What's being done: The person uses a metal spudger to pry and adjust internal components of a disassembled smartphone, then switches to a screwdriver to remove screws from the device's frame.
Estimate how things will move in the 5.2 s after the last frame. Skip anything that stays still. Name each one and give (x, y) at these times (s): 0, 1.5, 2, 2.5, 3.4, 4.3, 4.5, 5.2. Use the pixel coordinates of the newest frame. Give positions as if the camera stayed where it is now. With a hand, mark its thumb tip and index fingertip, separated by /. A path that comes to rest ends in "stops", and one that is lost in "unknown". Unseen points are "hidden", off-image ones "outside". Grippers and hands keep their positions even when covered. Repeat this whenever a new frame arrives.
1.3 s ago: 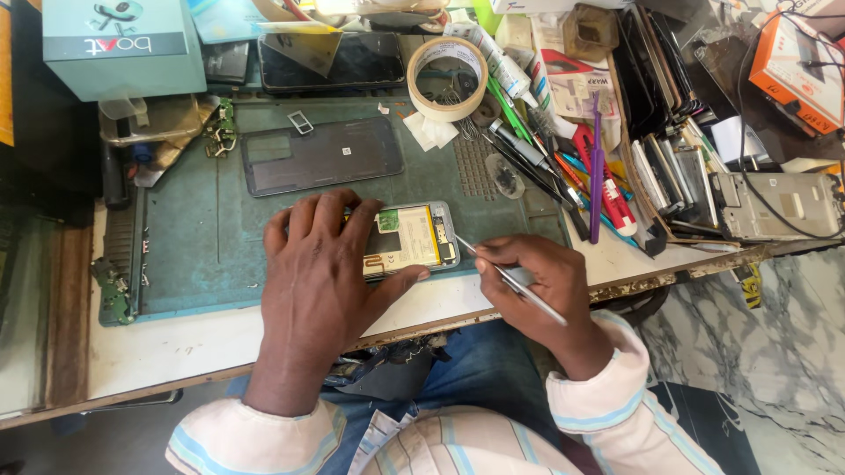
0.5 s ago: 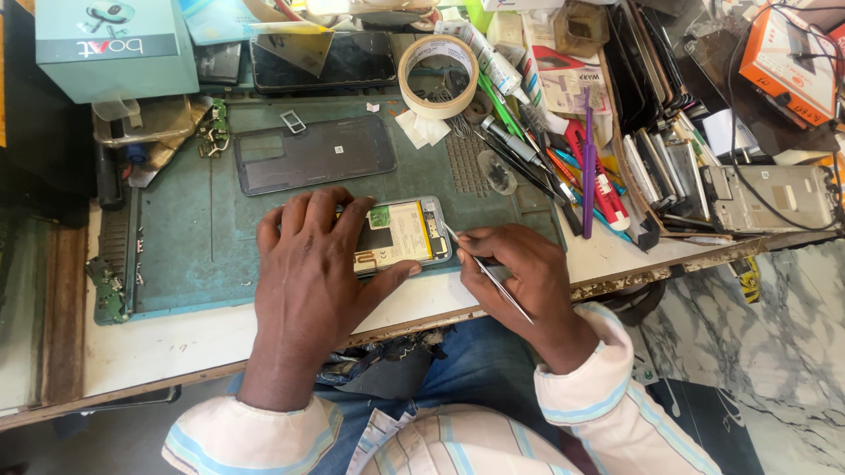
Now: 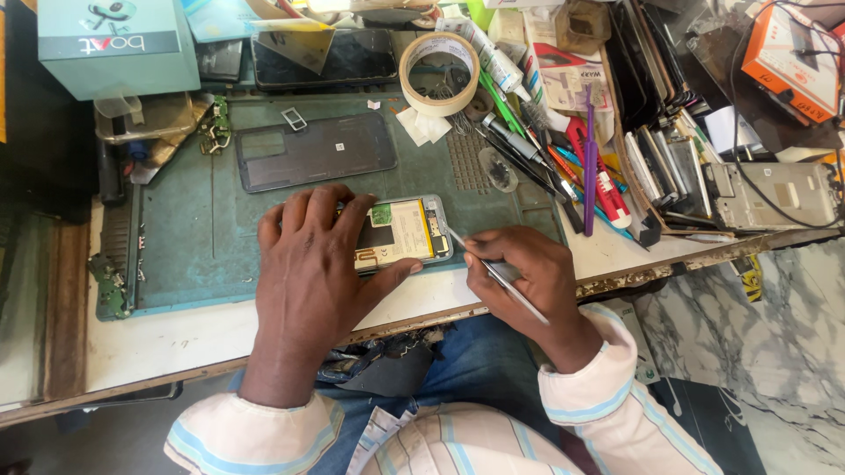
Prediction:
silver metal tweezers: (499, 277) (507, 281) (544, 292) (571, 350) (537, 289) (534, 293) (537, 299) (533, 284)
left hand: (416, 269)/(366, 201) (422, 272)/(374, 201) (430, 286)/(376, 209) (473, 369)/(480, 355) (440, 276)/(394, 209) (448, 274)/(402, 212) (450, 277)/(406, 213) (445, 271)/(403, 209)
right hand: (468, 260)/(475, 249) (477, 264)/(483, 251) (509, 279)/(510, 269) (539, 364)/(535, 344) (497, 272)/(499, 256) (497, 274)/(500, 260) (501, 277)/(508, 264) (499, 266)/(496, 253)

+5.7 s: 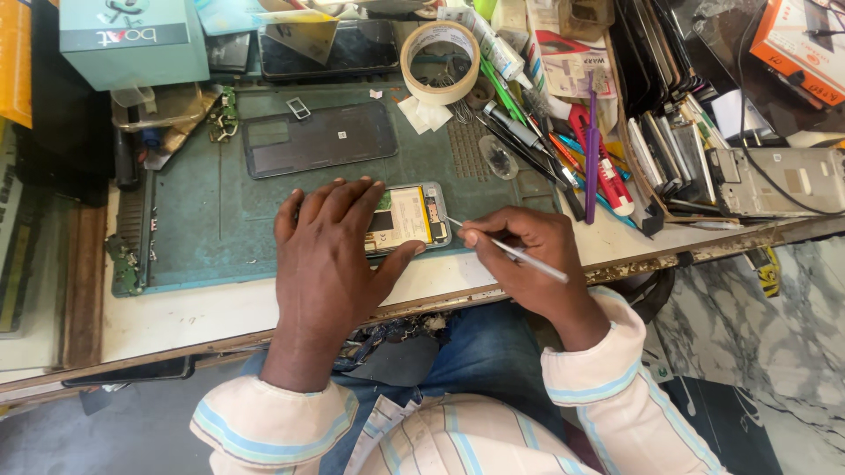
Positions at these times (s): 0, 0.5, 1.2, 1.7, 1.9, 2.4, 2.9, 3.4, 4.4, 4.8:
silver metal tweezers: (508, 249) (503, 242) (505, 238) (505, 238) (502, 247) (494, 254) (496, 247) (495, 248) (510, 232) (520, 220)
left hand: (415, 246)/(375, 186) (406, 248)/(367, 188) (405, 249)/(366, 189) (410, 248)/(369, 187) (403, 249)/(364, 188) (400, 251)/(359, 190) (403, 249)/(362, 190) (401, 253)/(359, 192) (405, 254)/(363, 194) (394, 277)/(352, 214)
right hand: (470, 237)/(468, 227) (466, 235)/(463, 225) (467, 233)/(461, 226) (469, 232)/(465, 224) (462, 236)/(460, 231) (455, 240)/(452, 233) (463, 242)/(455, 232) (462, 243)/(454, 233) (473, 228)/(464, 212) (471, 220)/(458, 194)

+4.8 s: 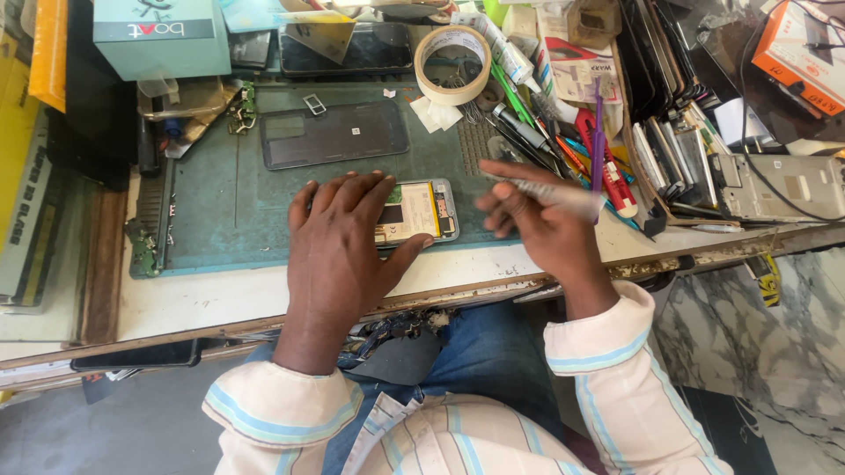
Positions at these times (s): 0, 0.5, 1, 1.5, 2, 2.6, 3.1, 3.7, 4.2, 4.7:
silver metal tweezers: (541, 191) (523, 149) (509, 150) (511, 151) (506, 162) (514, 169) (545, 187) (580, 228) (584, 211) (536, 206)
left hand: (422, 241)/(386, 180) (439, 230)/(405, 167) (428, 229)/(393, 169) (427, 229)/(393, 170) (423, 230)/(389, 173) (421, 246)/(387, 184) (435, 249)/(399, 189) (503, 306)/(484, 255) (537, 393)/(493, 376) (444, 279)/(409, 215)
right hand: (496, 189)/(483, 167) (481, 175)/(478, 176) (466, 178)/(465, 183) (467, 179)/(467, 184) (455, 190)/(459, 192) (464, 202)/(467, 207) (502, 221)/(500, 224) (539, 272)/(528, 261) (533, 224)/(529, 218) (480, 224)/(482, 223)

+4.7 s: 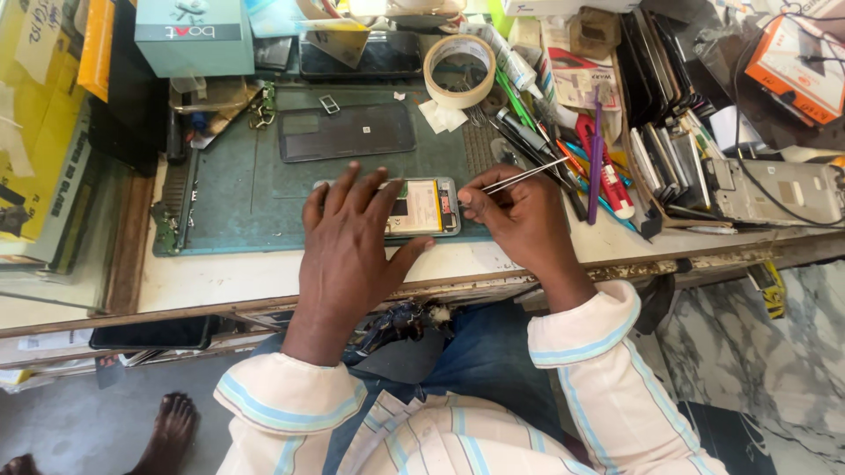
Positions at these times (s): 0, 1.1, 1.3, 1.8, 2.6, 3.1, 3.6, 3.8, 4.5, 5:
silver metal tweezers: (515, 179) (472, 147) (468, 148) (483, 161) (479, 166) (481, 151) (466, 157) (467, 157) (482, 182) (494, 175)
left hand: (429, 239)/(399, 180) (402, 234)/(373, 183) (399, 237)/(370, 185) (404, 244)/(375, 193) (411, 240)/(380, 189) (413, 233)/(384, 182) (402, 235)/(374, 184) (403, 239)/(374, 186) (398, 236)/(372, 187) (410, 232)/(381, 180)
right hand: (464, 194)/(466, 194) (434, 188)/(446, 174) (426, 194)/(440, 176) (449, 183)/(455, 178) (453, 187)/(457, 190) (452, 179)/(457, 180) (437, 193)/(443, 193) (442, 179)/(447, 181) (448, 201)/(450, 194) (461, 194)/(463, 195)

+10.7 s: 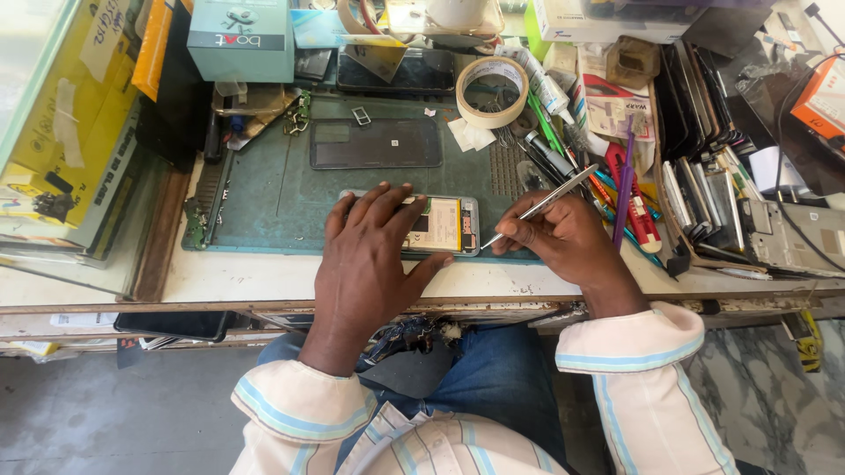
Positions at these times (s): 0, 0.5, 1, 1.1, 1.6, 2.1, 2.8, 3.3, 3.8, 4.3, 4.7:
silver metal tweezers: (540, 206) (555, 267) (567, 211) (562, 212) (513, 252) (494, 221) (494, 213) (506, 224) (511, 222) (511, 225) (520, 232)
left hand: (446, 260)/(418, 200) (492, 314)/(477, 310) (478, 302)/(435, 251) (455, 275)/(413, 199) (427, 260)/(394, 171) (427, 226)/(395, 145) (435, 226)/(402, 149) (444, 227)/(411, 149) (447, 229)/(414, 151) (451, 237)/(419, 158) (450, 237)/(418, 156)
right hand: (507, 229)/(504, 229) (515, 305)/(508, 288) (527, 216)/(525, 203) (525, 213)/(522, 201) (481, 232)/(490, 218) (465, 202)/(480, 194) (468, 193)/(482, 188) (476, 199)/(490, 192) (480, 197)/(493, 191) (483, 203)/(496, 199) (486, 206)/(498, 201)

